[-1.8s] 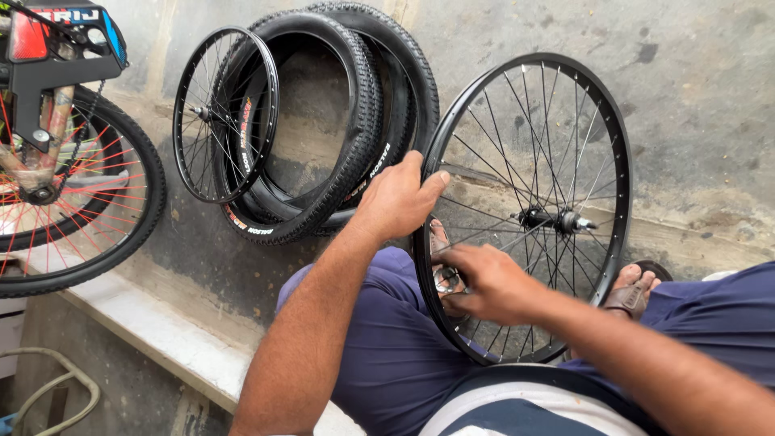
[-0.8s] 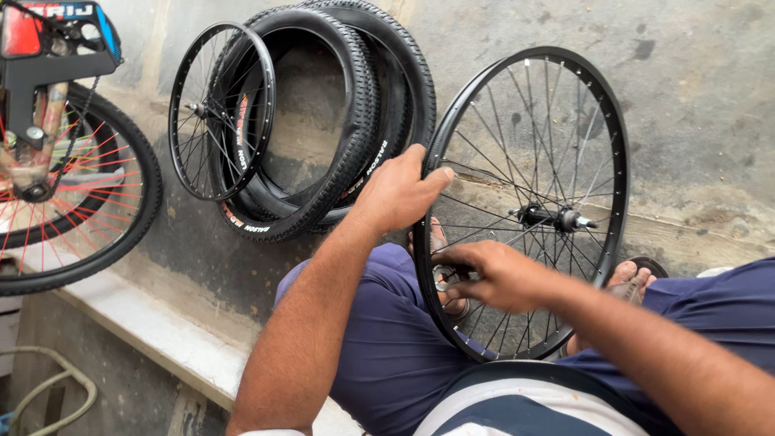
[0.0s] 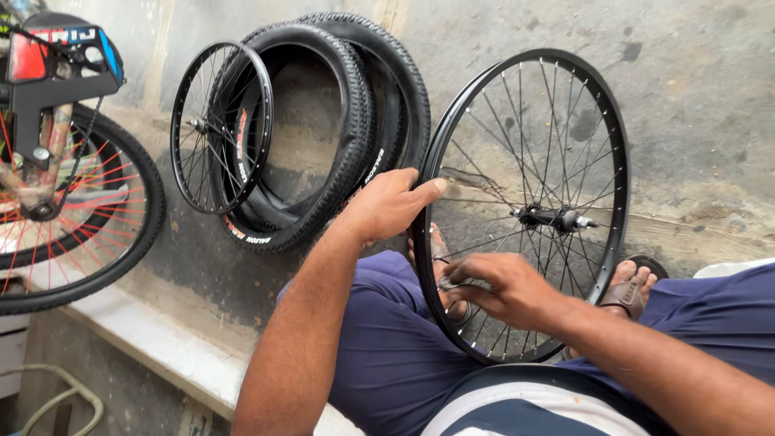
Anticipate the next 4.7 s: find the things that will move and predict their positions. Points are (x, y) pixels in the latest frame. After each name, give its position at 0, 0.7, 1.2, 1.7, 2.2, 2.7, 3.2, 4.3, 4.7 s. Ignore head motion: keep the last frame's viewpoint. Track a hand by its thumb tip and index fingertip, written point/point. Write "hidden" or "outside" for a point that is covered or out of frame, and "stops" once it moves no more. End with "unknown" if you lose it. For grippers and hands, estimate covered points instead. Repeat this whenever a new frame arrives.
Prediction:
small round metal spoke wrench: (449, 282) (448, 284) (449, 286) (453, 287) (452, 286) (449, 288) (448, 287) (468, 285) (445, 272)
left hand: (443, 185)/(413, 199) (440, 179)/(415, 199) (442, 179)/(417, 197) (448, 178)/(420, 185) (445, 178)/(417, 185) (444, 179)/(416, 185) (445, 180)/(419, 184) (447, 175)/(431, 135) (443, 163)/(418, 187)
right hand: (453, 288)/(454, 274) (453, 292)/(444, 276) (455, 301)/(452, 282) (454, 300)/(453, 267) (451, 303)/(440, 273) (451, 294)/(440, 268) (453, 309)/(447, 285) (464, 291)/(468, 281) (449, 271)/(444, 260)

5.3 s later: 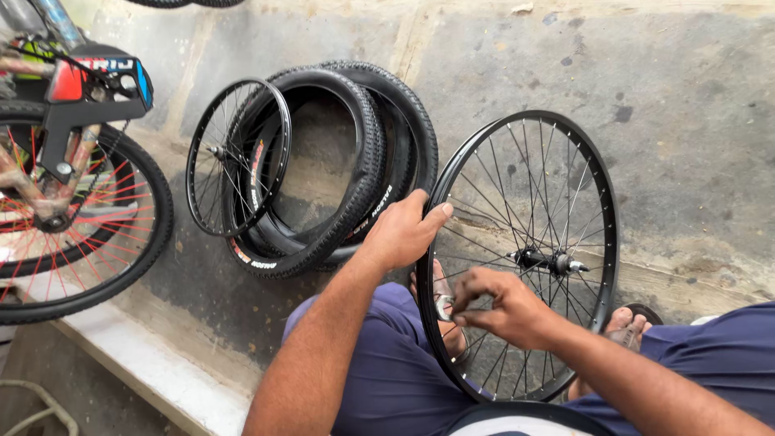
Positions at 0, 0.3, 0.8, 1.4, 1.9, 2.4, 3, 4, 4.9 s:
small round metal spoke wrench: (443, 308) (443, 306) (448, 314) (451, 318) (447, 314) (446, 320) (450, 317) (448, 311) (452, 325)
left hand: (449, 207)/(422, 218) (449, 208)/(421, 220) (452, 207)/(423, 220) (455, 209)/(428, 221) (456, 207)/(429, 221) (457, 208)/(429, 220) (459, 209)/(433, 216) (462, 224)/(434, 246) (457, 212)/(428, 227)
right hand: (444, 326)/(442, 310) (446, 329)/(437, 302) (449, 324)/(450, 303) (450, 323)/(443, 294) (450, 330)/(447, 308) (451, 319)/(452, 298) (450, 339)/(439, 314) (451, 319)/(444, 308) (452, 334)/(452, 310)

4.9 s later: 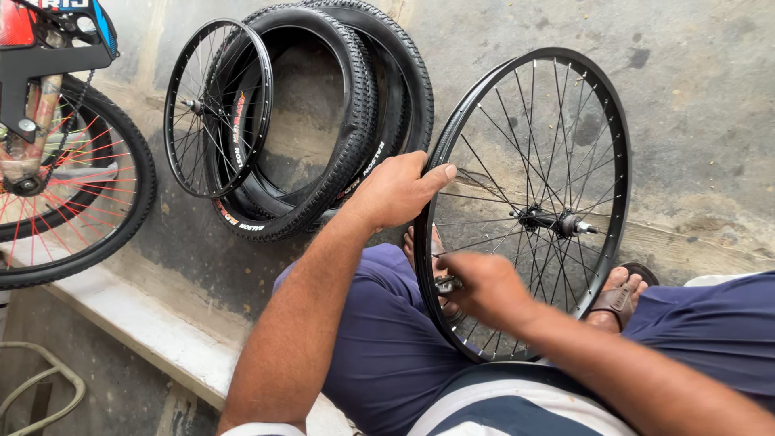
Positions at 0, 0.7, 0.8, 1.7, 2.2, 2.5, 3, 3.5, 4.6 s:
left hand: (452, 168)/(422, 185) (454, 173)/(424, 174) (457, 174)/(429, 170) (463, 173)/(433, 174) (463, 172)/(433, 173) (468, 176)/(437, 175) (464, 175)/(434, 175) (462, 170)/(441, 166) (447, 184)/(421, 191)
right hand: (446, 293)/(446, 270) (450, 302)/(450, 279) (449, 294)/(443, 264) (449, 299)/(440, 273) (450, 305)/(448, 285) (462, 298)/(443, 279) (462, 302)/(459, 283) (449, 296)/(448, 275) (455, 278)/(450, 268)

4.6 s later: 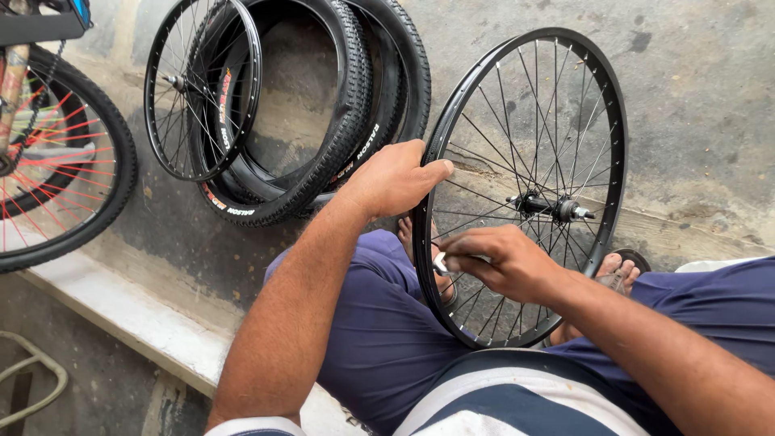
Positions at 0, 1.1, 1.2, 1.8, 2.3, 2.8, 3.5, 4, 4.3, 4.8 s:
black spoked bicycle wheel without tire: (534, 203) (537, 203) (536, 204) (537, 205) (537, 204) (538, 204) (538, 205) (537, 205) (537, 203) (520, 192)
small round metal spoke wrench: (441, 263) (449, 267) (448, 270) (445, 266) (443, 272) (446, 269) (448, 269) (450, 276) (447, 267) (467, 290)
left hand: (446, 168)/(418, 175) (457, 164)/(428, 159) (457, 165)/(428, 161) (454, 165)/(425, 162) (460, 153)/(427, 163) (462, 155)/(427, 163) (464, 155)/(430, 160) (460, 157)/(427, 161) (461, 156)/(429, 157) (435, 137)/(415, 115)
right hand: (453, 264)/(447, 253) (444, 283)/(443, 255) (446, 275)/(449, 258) (447, 284)/(436, 257) (449, 280)/(443, 253) (451, 296)/(451, 272) (450, 301)/(452, 271) (454, 283)/(443, 252) (457, 290)/(448, 268) (475, 306)/(477, 291)

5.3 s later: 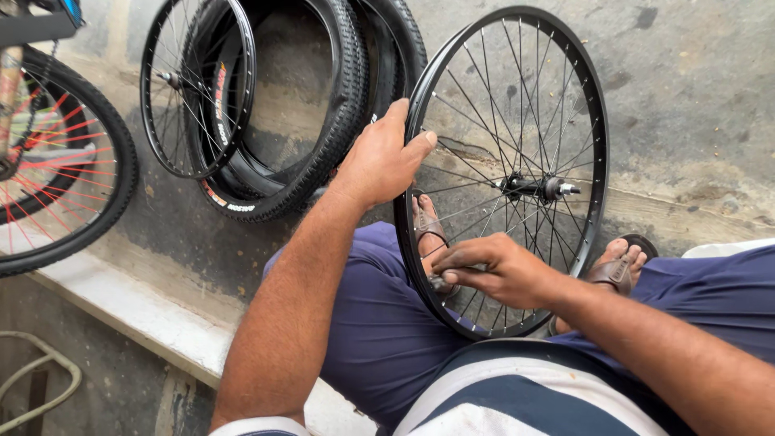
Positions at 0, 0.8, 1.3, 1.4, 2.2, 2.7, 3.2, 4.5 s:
left hand: (431, 134)/(410, 116) (437, 142)/(414, 121) (437, 144)/(415, 117) (439, 142)/(414, 111) (445, 128)/(419, 98) (432, 131)/(411, 113) (439, 134)/(415, 102) (431, 131)/(406, 131)
right hand: (449, 279)/(439, 270) (444, 297)/(440, 267) (448, 293)/(436, 267) (448, 302)/(433, 273) (451, 306)/(433, 272) (446, 291)/(443, 263) (438, 281)/(436, 265) (444, 276)/(439, 262)

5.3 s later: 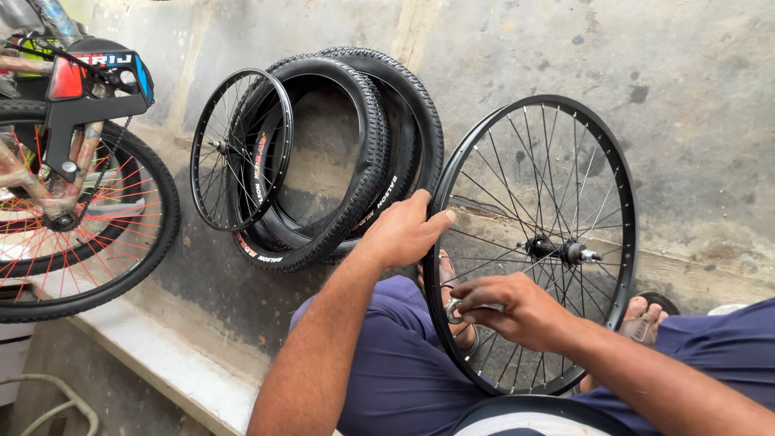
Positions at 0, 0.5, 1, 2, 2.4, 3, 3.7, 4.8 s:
small round metal spoke wrench: (455, 311) (456, 310) (454, 313) (456, 313) (451, 312) (452, 314) (457, 314) (480, 318)
left hand: (451, 214)/(426, 214) (451, 215)/(425, 215) (453, 216)/(426, 218) (455, 213)/(425, 216) (453, 213)/(424, 215) (457, 215)/(429, 212) (467, 186)/(440, 184) (457, 227)/(429, 220)
right hand: (464, 320)/(455, 304) (459, 325)/(458, 303) (455, 327)/(449, 292) (456, 327)/(456, 300) (463, 328)/(464, 310) (454, 324)/(452, 299) (458, 332)/(450, 298) (492, 339)/(483, 323)

